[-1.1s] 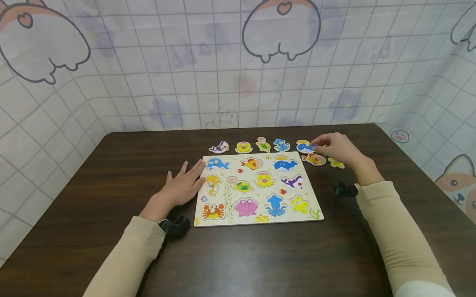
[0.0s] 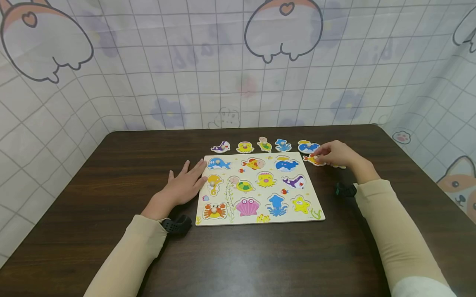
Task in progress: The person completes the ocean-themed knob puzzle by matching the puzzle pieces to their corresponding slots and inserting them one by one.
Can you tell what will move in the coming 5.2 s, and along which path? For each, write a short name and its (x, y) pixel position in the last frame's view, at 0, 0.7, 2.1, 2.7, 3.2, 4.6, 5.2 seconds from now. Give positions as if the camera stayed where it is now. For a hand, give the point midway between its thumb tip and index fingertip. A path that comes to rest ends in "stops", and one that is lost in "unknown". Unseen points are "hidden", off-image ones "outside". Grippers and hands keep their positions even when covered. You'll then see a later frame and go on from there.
orange and yellow fish puzzle piece: (315, 160) (315, 161) (288, 151) (264, 152) (256, 160) (253, 165) (253, 164)
right hand: (310, 158) (311, 158) (285, 150) (264, 152) (255, 157) (251, 162) (251, 163)

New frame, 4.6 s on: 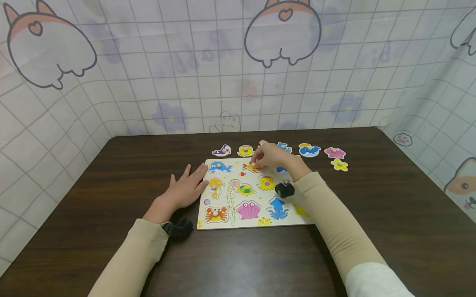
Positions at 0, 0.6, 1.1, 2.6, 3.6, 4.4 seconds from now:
right hand: (251, 165) (252, 166) (257, 158) (326, 153) (334, 164) (334, 165)

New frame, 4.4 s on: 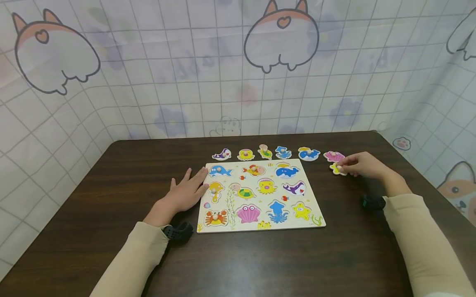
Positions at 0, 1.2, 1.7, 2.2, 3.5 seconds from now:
yellow starfish puzzle piece: (338, 169) (319, 174) (307, 191) (303, 203) (303, 211)
right hand: (333, 168) (314, 175) (303, 190) (299, 201) (296, 209)

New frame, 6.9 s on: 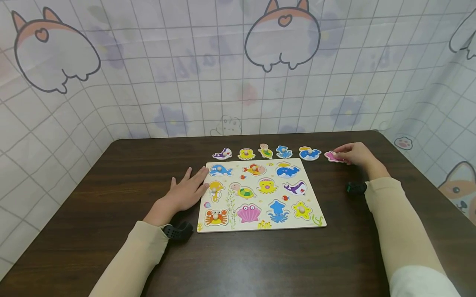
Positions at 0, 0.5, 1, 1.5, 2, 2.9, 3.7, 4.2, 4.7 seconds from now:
pink seashell puzzle piece: (335, 157) (335, 156) (336, 156) (331, 156) (321, 160) (291, 172) (268, 195) (255, 208) (249, 214)
right hand: (331, 154) (330, 154) (331, 154) (326, 153) (315, 157) (289, 170) (265, 193) (252, 204) (248, 210)

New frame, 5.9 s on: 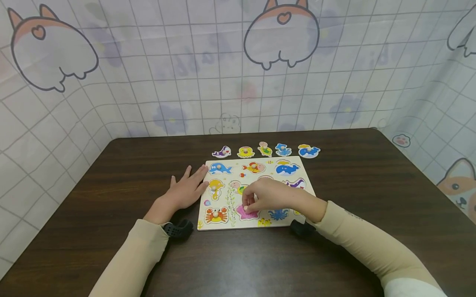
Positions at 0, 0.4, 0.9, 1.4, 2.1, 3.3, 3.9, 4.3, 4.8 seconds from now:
right hand: (245, 209) (245, 208) (257, 180) (281, 146) (304, 140) (306, 151) (307, 151) (308, 150) (310, 147)

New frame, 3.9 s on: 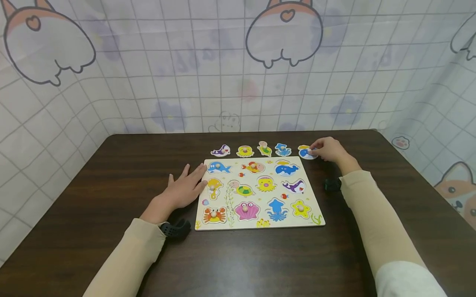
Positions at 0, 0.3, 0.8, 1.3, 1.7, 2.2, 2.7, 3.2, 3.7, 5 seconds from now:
blue whale puzzle piece with yellow spout: (308, 153) (309, 152) (311, 147) (309, 150) (304, 154) (291, 161) (286, 166) stops
right hand: (307, 151) (308, 150) (310, 147) (309, 149) (303, 153) (292, 160) (286, 163) (285, 166) (285, 167) (289, 149)

